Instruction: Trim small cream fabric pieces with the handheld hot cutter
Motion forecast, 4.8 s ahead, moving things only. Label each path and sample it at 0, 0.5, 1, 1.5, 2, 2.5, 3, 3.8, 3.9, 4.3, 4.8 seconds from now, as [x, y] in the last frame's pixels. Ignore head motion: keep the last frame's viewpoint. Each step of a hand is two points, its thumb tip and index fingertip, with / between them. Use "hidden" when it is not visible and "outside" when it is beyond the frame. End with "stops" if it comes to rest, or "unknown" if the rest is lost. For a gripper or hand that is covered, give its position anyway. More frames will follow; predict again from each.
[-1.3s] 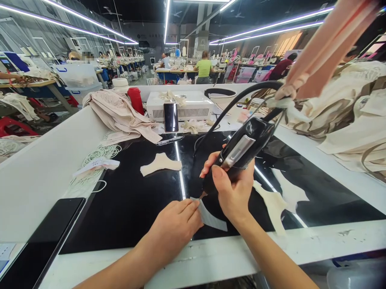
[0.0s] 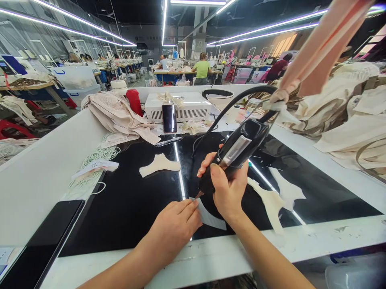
black handheld hot cutter: [235, 153] [229, 152] [271, 158] [299, 176] [315, 184] [323, 182] [231, 172] [205, 170] [209, 173] [208, 174] [245, 162]
sheer T-shaped fabric piece: [204, 214] [204, 213] [203, 214] [203, 213] [203, 212] [203, 213] [187, 213] [184, 216] [183, 218] [183, 218] [196, 218]
left hand: [203, 221]/[199, 215] [203, 221]/[199, 214] [207, 231]/[203, 215] [205, 229]/[203, 213] [204, 229]/[203, 214] [197, 218]/[202, 206] [164, 205]/[168, 206] [161, 206]/[166, 205] [162, 206]/[167, 206] [163, 211]/[171, 208] [180, 218]/[187, 214]
right hand: [208, 163]/[222, 157] [206, 162]/[216, 156] [240, 168]/[251, 157] [259, 187]/[268, 175] [270, 196]/[277, 180] [280, 196]/[282, 170] [202, 185]/[213, 169] [180, 184]/[191, 165] [182, 188]/[193, 165] [180, 193]/[192, 170] [212, 171]/[227, 158]

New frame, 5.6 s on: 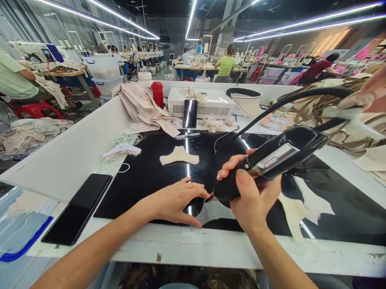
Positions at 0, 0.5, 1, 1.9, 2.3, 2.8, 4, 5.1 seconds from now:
black handheld hot cutter: [270, 163] [275, 166] [272, 173] [298, 161] [294, 162] [289, 156] [282, 162] [300, 182]
sheer T-shaped fabric piece: [213, 210] [214, 211] [209, 214] [206, 202] [204, 196] [205, 195] [207, 196] [209, 199]
left hand: [201, 229]/[211, 201] [201, 229]/[212, 201] [198, 228]/[212, 201] [187, 196]/[187, 199] [189, 183]/[194, 185] [208, 206]/[211, 190] [209, 223]/[217, 197] [211, 226]/[218, 195]
right hand: [236, 169]/[250, 155] [237, 172]/[249, 158] [234, 182]/[245, 164] [260, 166]/[276, 154] [254, 168]/[270, 156] [251, 160]/[268, 152] [246, 166]/[262, 160] [258, 187]/[270, 173]

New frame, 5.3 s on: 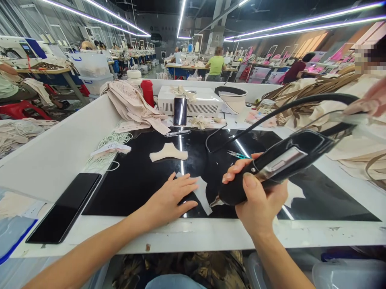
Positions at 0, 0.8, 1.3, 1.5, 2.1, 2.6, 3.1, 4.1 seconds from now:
black handheld hot cutter: [275, 165] [268, 160] [271, 161] [268, 163] [263, 166] [259, 172] [296, 160] [299, 158]
sheer T-shaped fabric piece: [200, 190] [204, 192] [204, 193] [203, 193] [202, 194] [201, 195] [208, 197] [210, 196]
left hand: [195, 206]/[201, 190] [195, 203]/[200, 205] [195, 211]/[203, 205] [195, 214]/[205, 206] [198, 216]/[206, 206] [199, 223]/[204, 206] [204, 223]/[212, 202] [203, 223]/[212, 204]
right hand: [242, 171]/[255, 159] [237, 163]/[254, 154] [238, 164]/[253, 153] [235, 170]/[248, 158] [230, 172]/[242, 160] [225, 180]/[238, 166] [259, 160]/[276, 151] [263, 159]/[280, 153]

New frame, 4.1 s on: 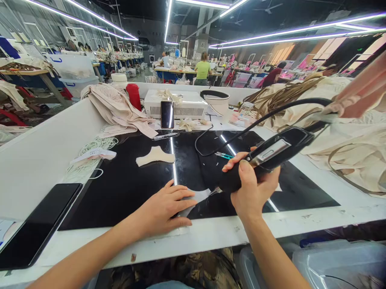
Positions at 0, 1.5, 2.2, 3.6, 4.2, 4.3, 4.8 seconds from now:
black handheld hot cutter: [267, 157] [261, 138] stops
sheer T-shaped fabric piece: [197, 197] [166, 179] [156, 156] stops
left hand: [191, 225]/[199, 205] [167, 175]/[164, 177] [152, 155]/[152, 159] [226, 213]/[223, 217] [238, 207]/[236, 205] [239, 207]/[238, 204] [239, 209]/[241, 202]
right hand: [240, 159]/[254, 152] [175, 167]/[173, 171] [161, 152]/[161, 156] [254, 196]/[249, 192] [253, 198]/[247, 202] stops

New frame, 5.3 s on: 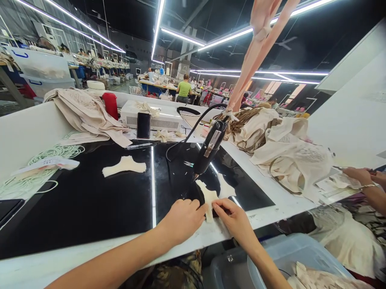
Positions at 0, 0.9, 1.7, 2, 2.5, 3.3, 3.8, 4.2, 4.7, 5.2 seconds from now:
sheer cream T-shaped fabric piece: [209, 197] [219, 176] [181, 219] [161, 227] [144, 223] [140, 223] [136, 217] [150, 204] stops
left hand: [202, 216]/[204, 209] [203, 216]/[204, 209] [191, 200]/[188, 213] [168, 208]/[167, 211] [148, 203]/[141, 209] [148, 206]/[148, 213] [146, 189]/[145, 202] [145, 201]/[147, 206] [143, 202]/[147, 200] [141, 203]/[145, 200]
right hand: [214, 204]/[211, 209] [230, 176]/[227, 180] [200, 213]/[192, 219] [183, 218]/[177, 211] [166, 224]/[164, 231] [158, 227]/[155, 228] [157, 209]/[156, 215] [161, 207]/[158, 210] [226, 192]/[226, 194] [228, 197]/[223, 201]

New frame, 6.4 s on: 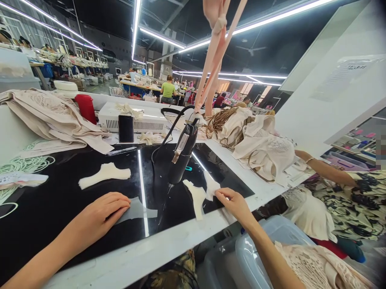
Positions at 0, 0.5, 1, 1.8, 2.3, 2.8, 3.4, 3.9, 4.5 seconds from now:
sheer cream T-shaped fabric piece: [136, 210] [135, 209] [136, 210] [122, 238] [122, 238] [122, 238] [122, 238] hidden hidden
sheer white T-shaped fabric piece: [212, 185] [212, 187] [222, 176] [120, 215] [132, 213] [133, 210] [122, 212] [110, 226] [126, 219]
left hand: [126, 212]/[130, 208] [125, 211]/[130, 207] [127, 209]/[133, 207] [132, 224]/[128, 228] [130, 212]/[127, 218] [125, 203]/[120, 214] [120, 197]/[116, 210] [114, 220]/[118, 225] [130, 205]/[132, 208]
right hand: [217, 191]/[215, 196] [222, 184]/[219, 186] [238, 175]/[233, 175] [147, 203]/[139, 221] [153, 204]/[157, 216] [159, 204]/[164, 217] [151, 212]/[160, 227] [157, 206]/[150, 213] [138, 207]/[143, 216]

